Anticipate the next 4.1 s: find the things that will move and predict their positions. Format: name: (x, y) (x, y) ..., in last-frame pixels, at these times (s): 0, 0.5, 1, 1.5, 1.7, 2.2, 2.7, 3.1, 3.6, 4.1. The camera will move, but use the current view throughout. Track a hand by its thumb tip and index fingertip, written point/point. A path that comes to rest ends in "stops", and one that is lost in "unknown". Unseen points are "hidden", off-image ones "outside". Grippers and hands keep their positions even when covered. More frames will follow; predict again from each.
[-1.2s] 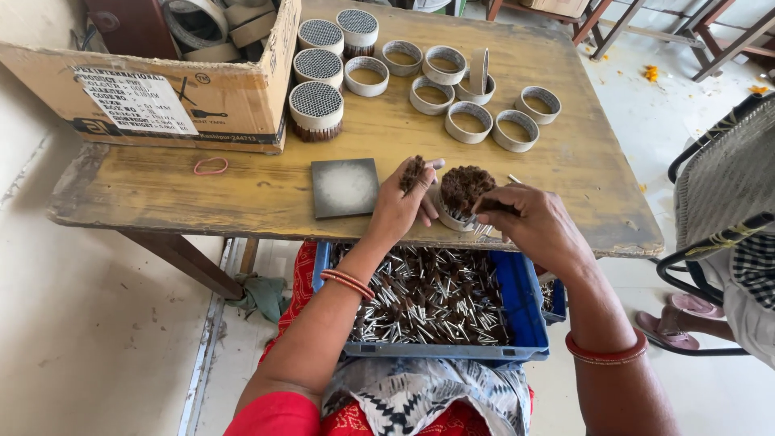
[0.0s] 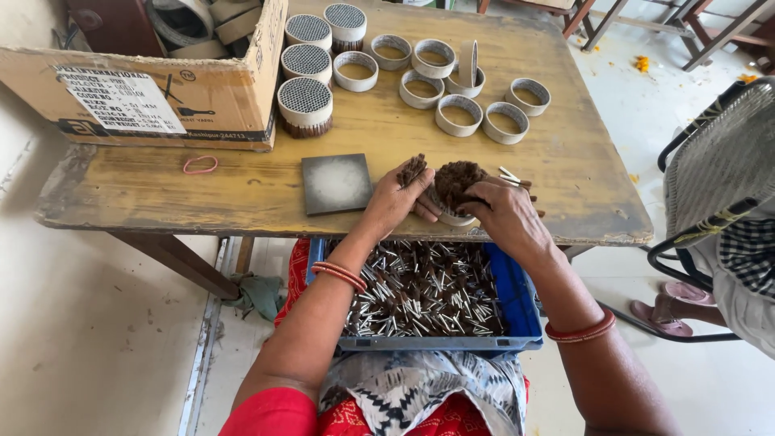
ring holder packed with brown-bristled brushes: (458, 194) (464, 193) (456, 192) (470, 188) (459, 196) (465, 195) (466, 191) (458, 190) (460, 198) (477, 202)
left hand: (431, 170)/(433, 177) (427, 170)/(434, 175) (431, 177)/(427, 174) (442, 208)/(423, 154) (464, 245)/(447, 143) (469, 236)/(465, 150) (467, 228)/(465, 147) (471, 230)/(458, 145) (469, 228)/(460, 144) (556, 341)/(582, 330)
right hand: (470, 209)/(469, 193) (491, 183)/(487, 161) (436, 219)/(457, 152) (421, 204)/(409, 191) (474, 217)/(466, 206) (485, 202)/(475, 196) (476, 214)/(462, 206) (468, 202)/(459, 185) (452, 222)/(471, 166) (418, 234)/(394, 202)

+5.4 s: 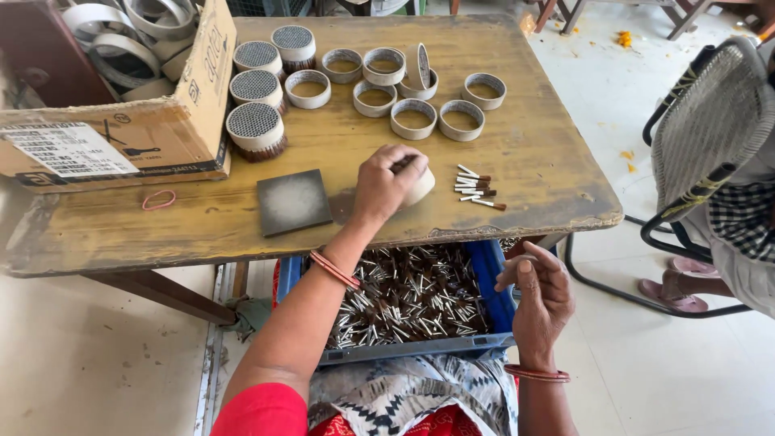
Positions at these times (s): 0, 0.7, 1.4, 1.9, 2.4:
ring holder packed with brown-bristled brushes: (413, 180) (402, 189) (391, 174) stops
bunch of white-stemmed brushes: (476, 188) (476, 188) (476, 188) (464, 184) (460, 184)
left hand: (423, 161)/(421, 161) (388, 151)/(404, 156) (473, 181)/(473, 145) (455, 133)/(456, 121) (452, 131)/(456, 123)
right hand: (526, 264)/(528, 246) (416, 196)/(417, 185) (508, 165)/(514, 145) (495, 146)/(495, 130) (468, 191)/(466, 177)

